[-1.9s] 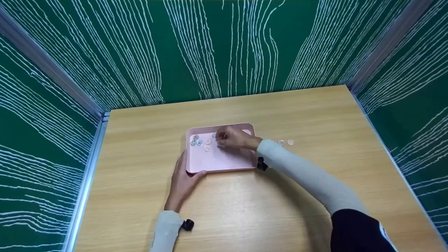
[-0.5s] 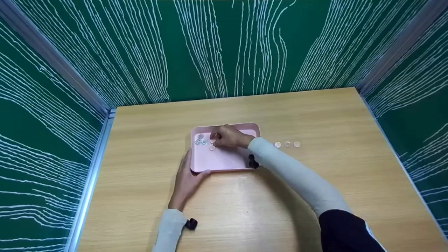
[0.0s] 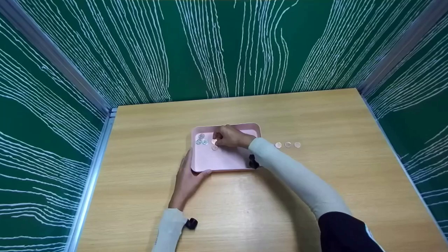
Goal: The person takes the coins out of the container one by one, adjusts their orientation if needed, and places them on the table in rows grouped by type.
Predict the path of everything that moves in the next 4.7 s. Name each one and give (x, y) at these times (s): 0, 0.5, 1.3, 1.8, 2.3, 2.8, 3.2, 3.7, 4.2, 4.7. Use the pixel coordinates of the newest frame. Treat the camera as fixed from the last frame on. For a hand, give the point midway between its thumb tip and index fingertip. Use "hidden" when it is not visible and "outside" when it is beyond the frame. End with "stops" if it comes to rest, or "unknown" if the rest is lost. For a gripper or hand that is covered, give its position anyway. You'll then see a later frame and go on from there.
copper coin: (214, 141) (220, 143) (231, 145) (249, 144) (272, 144) (293, 141) (304, 143) (306, 144) (306, 144) hidden
right hand: (223, 141) (223, 144) (241, 144) (259, 142) (283, 140) (305, 138) (314, 140) (315, 142) (316, 142) (308, 141)

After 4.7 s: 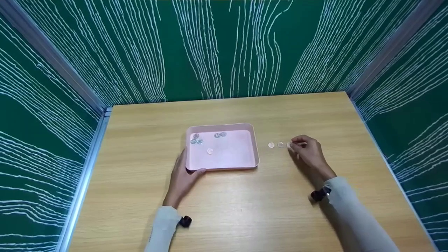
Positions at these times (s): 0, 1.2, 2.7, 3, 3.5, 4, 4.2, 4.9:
copper coin: (210, 150) (210, 150) (210, 150) (210, 151) (210, 151) (210, 150) (211, 150) (229, 144)
right hand: (300, 141) (252, 143) (219, 149) (218, 150) (218, 150) (218, 150) (218, 150) (237, 144)

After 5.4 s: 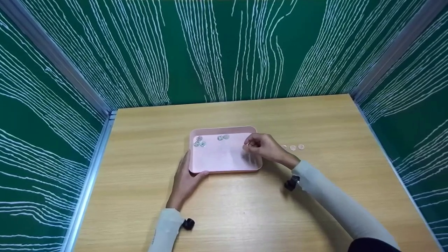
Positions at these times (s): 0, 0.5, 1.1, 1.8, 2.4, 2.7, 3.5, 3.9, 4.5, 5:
copper coin: (245, 147) (256, 150) (278, 149) (306, 147) (309, 147) (310, 147) hidden hidden (309, 146) (309, 146)
right hand: (253, 146) (265, 149) (286, 148) (314, 145) (318, 144) (318, 144) (313, 143) (299, 141) (274, 135) (257, 136)

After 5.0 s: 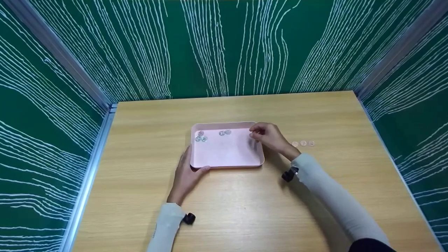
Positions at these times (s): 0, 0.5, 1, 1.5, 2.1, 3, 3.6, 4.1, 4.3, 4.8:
silver coin: (204, 139) (204, 139) (204, 139) (204, 139) (204, 138) (207, 140) (214, 140) (223, 143) (227, 144) (240, 143)
right hand: (260, 132) (244, 131) (230, 136) (220, 139) (213, 137) (213, 141) (223, 139) (233, 140) (238, 141) (251, 140)

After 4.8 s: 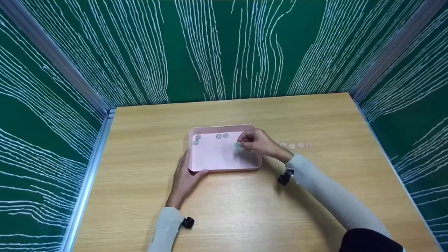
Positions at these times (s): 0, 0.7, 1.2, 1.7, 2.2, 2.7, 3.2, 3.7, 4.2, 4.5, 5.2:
silver coin: (237, 146) (263, 145) (275, 152) stops
right hand: (249, 143) (273, 142) (286, 150) (286, 152) (287, 152) (280, 147) (268, 140) (256, 134) (248, 130) (243, 131) (234, 135)

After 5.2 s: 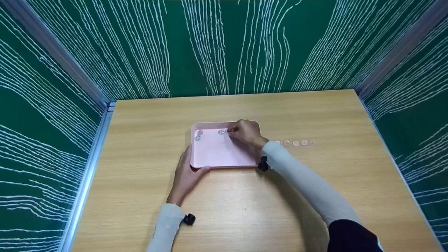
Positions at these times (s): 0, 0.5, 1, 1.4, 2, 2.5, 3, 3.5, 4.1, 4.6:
silver coin: (228, 132) (228, 136) (229, 140) (229, 141) (230, 143) (242, 141) (268, 140) (283, 149) (286, 152) (288, 151)
right hand: (237, 132) (237, 134) (237, 139) (237, 140) (238, 143) (251, 140) (276, 138) (291, 147) (297, 150) (298, 149)

